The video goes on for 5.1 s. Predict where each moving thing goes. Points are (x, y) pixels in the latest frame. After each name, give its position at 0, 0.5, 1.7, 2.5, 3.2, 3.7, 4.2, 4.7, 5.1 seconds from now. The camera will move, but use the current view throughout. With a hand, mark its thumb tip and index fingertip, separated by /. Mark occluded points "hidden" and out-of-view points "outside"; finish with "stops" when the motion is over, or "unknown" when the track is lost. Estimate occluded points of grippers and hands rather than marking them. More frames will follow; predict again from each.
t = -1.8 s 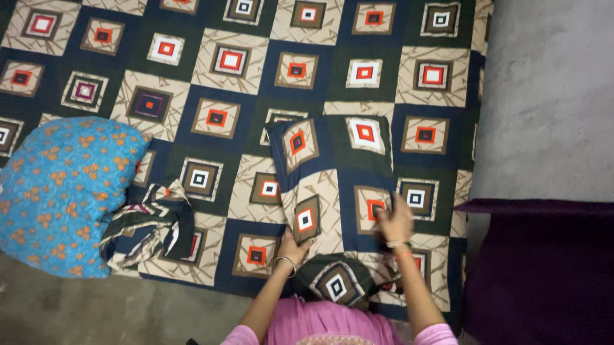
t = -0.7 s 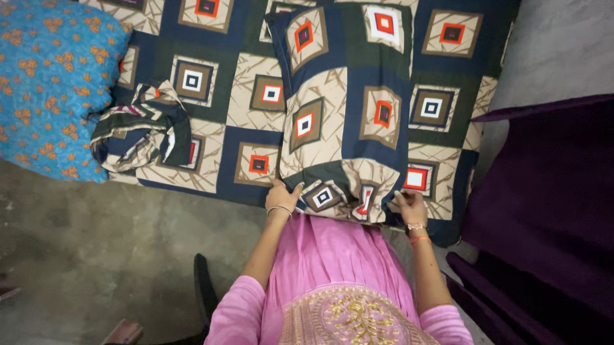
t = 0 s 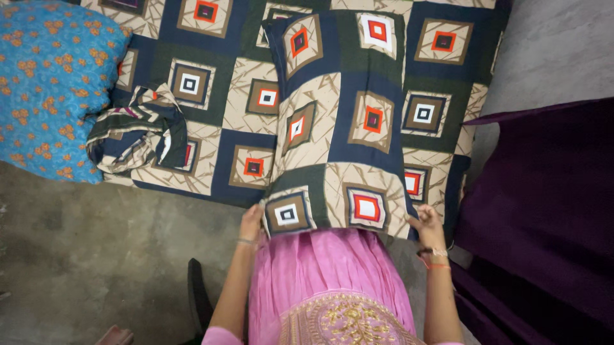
pillow in checkered cover: (338, 120) (361, 171) (511, 19) (481, 35) outside outside outside outside outside
left hand: (261, 207)/(267, 211) (261, 240)/(256, 240) (373, 165)/(363, 139) (350, 142)/(320, 121) (419, 23)/(410, 24) (409, 11)/(392, 2) (381, 24)/(373, 27) (380, 121)/(379, 98) (373, 176)/(375, 154)
right hand: (408, 217)/(419, 211) (406, 237)/(408, 232) (447, 84)/(444, 82) (423, 123)/(441, 112) (497, 25)/(496, 22) (470, 24)/(496, 11) (488, 27)/(493, 26) (420, 117)/(425, 102) (389, 183)/(384, 162)

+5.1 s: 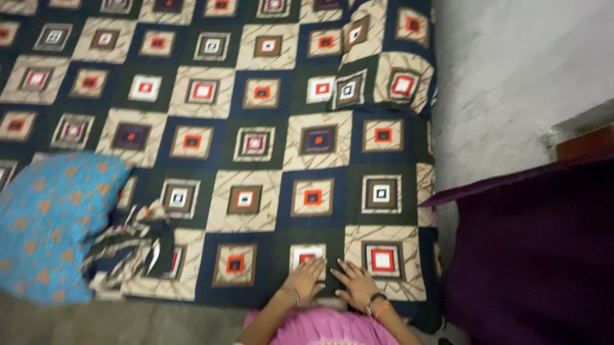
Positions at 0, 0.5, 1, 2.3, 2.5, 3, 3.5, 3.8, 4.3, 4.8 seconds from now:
checkered pillowcase: (129, 249) (129, 249) (129, 249) (174, 256) (171, 263) (162, 295) (210, 276) (232, 270) (249, 229) (233, 178)
left hand: (322, 287)/(323, 261) (307, 311)/(302, 283) (262, 330)/(253, 303) (197, 312)/(197, 291) (201, 301)/(202, 276) (209, 285)/(211, 276) (186, 249)/(177, 243) (193, 246)/(188, 232) (190, 243)/(190, 238) (200, 240)/(200, 237)
right hand: (337, 295)/(332, 271) (307, 309)/(306, 284) (266, 324)/(260, 300) (220, 264)/(231, 253) (218, 267)/(222, 259) (231, 287)/(228, 281) (310, 269)/(308, 259) (350, 266)/(350, 255) (344, 175)/(349, 155) (243, 121)/(254, 87)

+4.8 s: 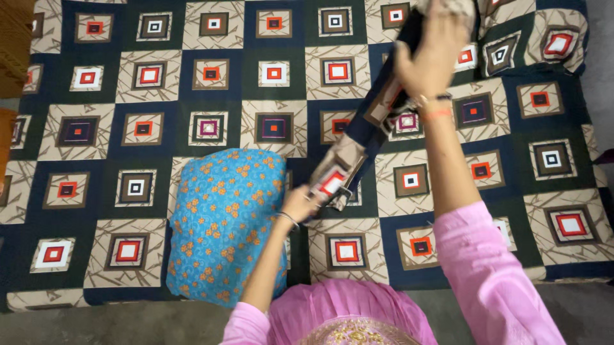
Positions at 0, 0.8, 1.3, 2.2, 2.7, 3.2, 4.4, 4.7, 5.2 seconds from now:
checkered pillowcase: (379, 115) (299, 143) (319, 152) (335, 150) (334, 151) (342, 164) (321, 171) (334, 114) (334, 114)
blue floral pillow: (227, 226) (227, 226) (227, 226) (227, 226) (227, 226) (227, 226) (227, 226) (227, 226) (226, 131)
left hand: (321, 195)/(317, 194) (283, 217)/(283, 219) (296, 222)/(298, 215) (298, 232)/(296, 230) (280, 237)/(280, 226) (291, 224)/(292, 218) (266, 98)/(266, 88) (254, 139)/(245, 126) (236, 181)/(213, 171)
right hand: (400, 48)/(430, 0) (341, 200)/(350, 200) (424, 193)/(424, 197) (407, 206)/(420, 192) (410, 223)/(411, 222) (400, 222)/(410, 207) (373, 121)/(375, 104) (347, 166)/(346, 152) (320, 198)/(315, 190)

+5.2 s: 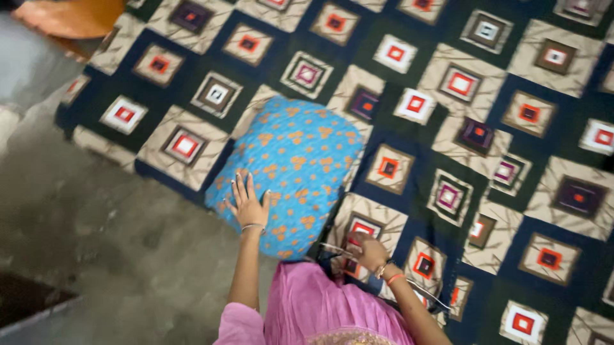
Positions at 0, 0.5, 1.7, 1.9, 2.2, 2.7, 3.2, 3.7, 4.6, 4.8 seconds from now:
checkered pillowcase: (414, 196) (414, 196) (414, 196) (414, 196) (414, 196) (414, 196) (414, 196) (414, 196) (427, 152) (429, 162)
blue floral pillow: (288, 177) (315, 203) (296, 187) (298, 173) (304, 172) (302, 178) (316, 187) (398, 284) (407, 341) (400, 334)
left hand: (270, 195)/(251, 175) (281, 181)/(257, 165) (310, 203)/(295, 203) (317, 182)/(307, 187) (335, 159)/(324, 167) (269, 186)/(271, 183) (297, 200)/(299, 192) (346, 296)/(361, 283) (368, 180)/(367, 178) (378, 181)/(375, 180)
right hand: (349, 250)/(347, 237) (359, 216)/(369, 212) (329, 181)/(337, 177) (328, 188)/(337, 176) (318, 199)/(344, 174) (317, 194)/(328, 190) (342, 189)/(349, 187) (433, 288)/(444, 308) (401, 330)/(422, 344) (389, 314)/(411, 328)

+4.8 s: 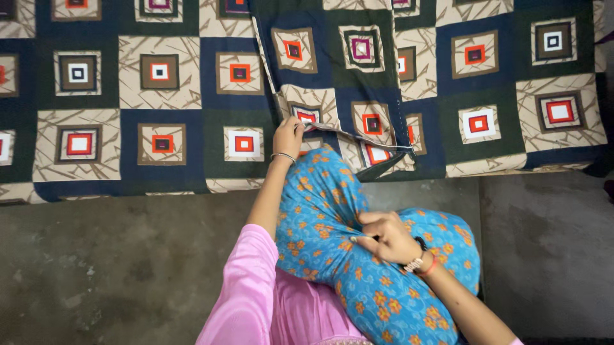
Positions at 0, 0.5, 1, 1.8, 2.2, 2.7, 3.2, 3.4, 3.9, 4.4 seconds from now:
checkered pillowcase: (334, 81) (330, 84) (330, 92) (355, 95) (361, 97) (369, 110) (362, 115) (355, 116) (355, 121) (364, 137)
blue floral pillow: (365, 251) (391, 224) (387, 222) (401, 231) (404, 234) (406, 252) (414, 244) (412, 245) (409, 249) (409, 252)
left hand: (302, 125)/(299, 125) (293, 145)/(292, 142) (314, 163)/(313, 158) (360, 165)/(363, 163) (394, 147)/(398, 124) (429, 177)/(433, 177) (298, 182)/(299, 157) (305, 181)/(304, 169) (326, 216)/(322, 214) (343, 195)/(330, 190)
right hand: (357, 238)/(381, 238) (402, 203)/(414, 215) (400, 195)/(405, 205) (401, 194)/(406, 205) (396, 197)/(406, 207) (391, 203)/(404, 214) (409, 199)/(419, 213) stops

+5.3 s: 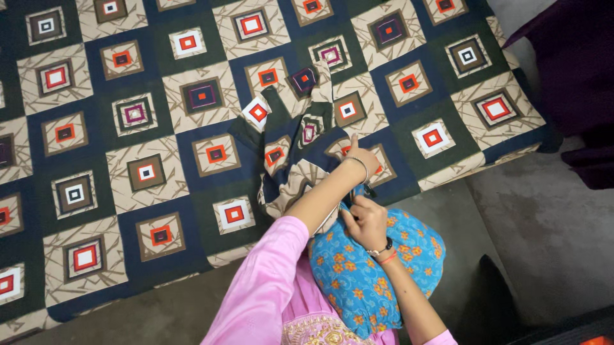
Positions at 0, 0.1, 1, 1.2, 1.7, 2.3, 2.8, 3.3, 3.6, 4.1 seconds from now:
checkered pillowcase: (302, 149) (303, 147) (330, 156) (329, 158) (326, 161) (344, 169) (336, 154) (329, 155) (319, 158) (321, 154)
blue floral pillow: (369, 261) (371, 259) (376, 253) (376, 256) (376, 253) (384, 268) (351, 252) (352, 242) (344, 235) (337, 244)
left hand: (376, 172)/(377, 163) (375, 173)/(377, 170) (350, 225)/(346, 202) (331, 219)/(323, 205) (323, 234)/(316, 221) (356, 258)/(354, 254) (297, 209)/(288, 182) (300, 253)/(299, 253) (297, 261)/(299, 263) (321, 209)/(324, 208)
right hand: (343, 211)/(357, 219) (345, 212)/(358, 219) (366, 212)/(372, 209) (353, 216)/(368, 208) (358, 216)/(367, 216) (395, 200)/(399, 190) (365, 193)/(367, 180) (364, 183)/(371, 177) (351, 184)/(357, 186) (333, 203)/(341, 211)

